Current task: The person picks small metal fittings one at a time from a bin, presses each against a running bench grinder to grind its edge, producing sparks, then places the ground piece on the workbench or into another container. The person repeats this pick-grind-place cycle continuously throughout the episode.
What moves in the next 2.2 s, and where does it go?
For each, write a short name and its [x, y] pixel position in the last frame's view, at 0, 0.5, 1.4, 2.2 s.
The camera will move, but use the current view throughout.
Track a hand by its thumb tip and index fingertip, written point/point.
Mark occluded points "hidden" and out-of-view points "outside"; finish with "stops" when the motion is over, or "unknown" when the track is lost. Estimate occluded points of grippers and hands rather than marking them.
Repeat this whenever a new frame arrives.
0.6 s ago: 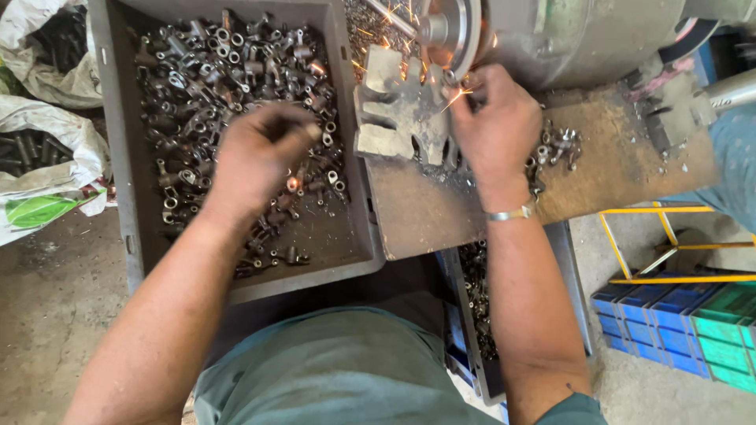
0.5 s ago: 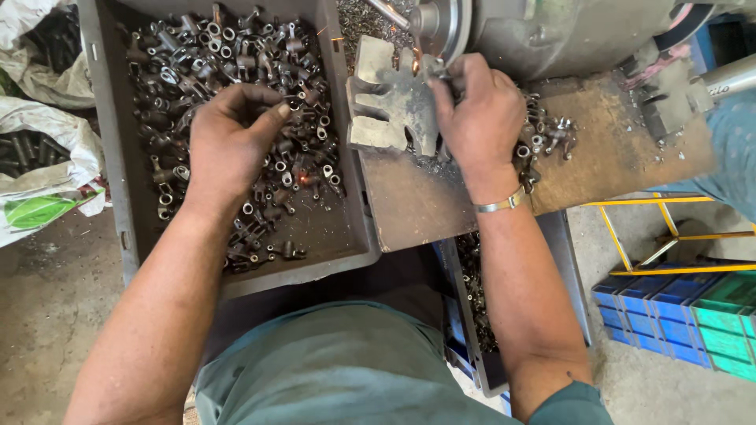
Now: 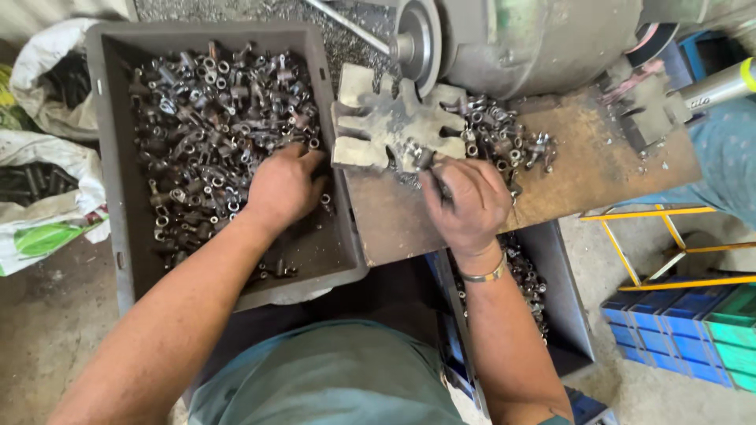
small dark metal fitting: [419, 156] [404, 170] [380, 193] hidden
small metal fitting with ring end: hidden [262, 151] [344, 177] hidden
left hand: [334, 176]/[329, 149] [255, 120]/[267, 123] [372, 177]/[357, 181] [239, 164]/[221, 164]
right hand: [425, 165]/[444, 166] [408, 180]/[421, 178] [393, 213]/[390, 210] [445, 137]/[447, 94]

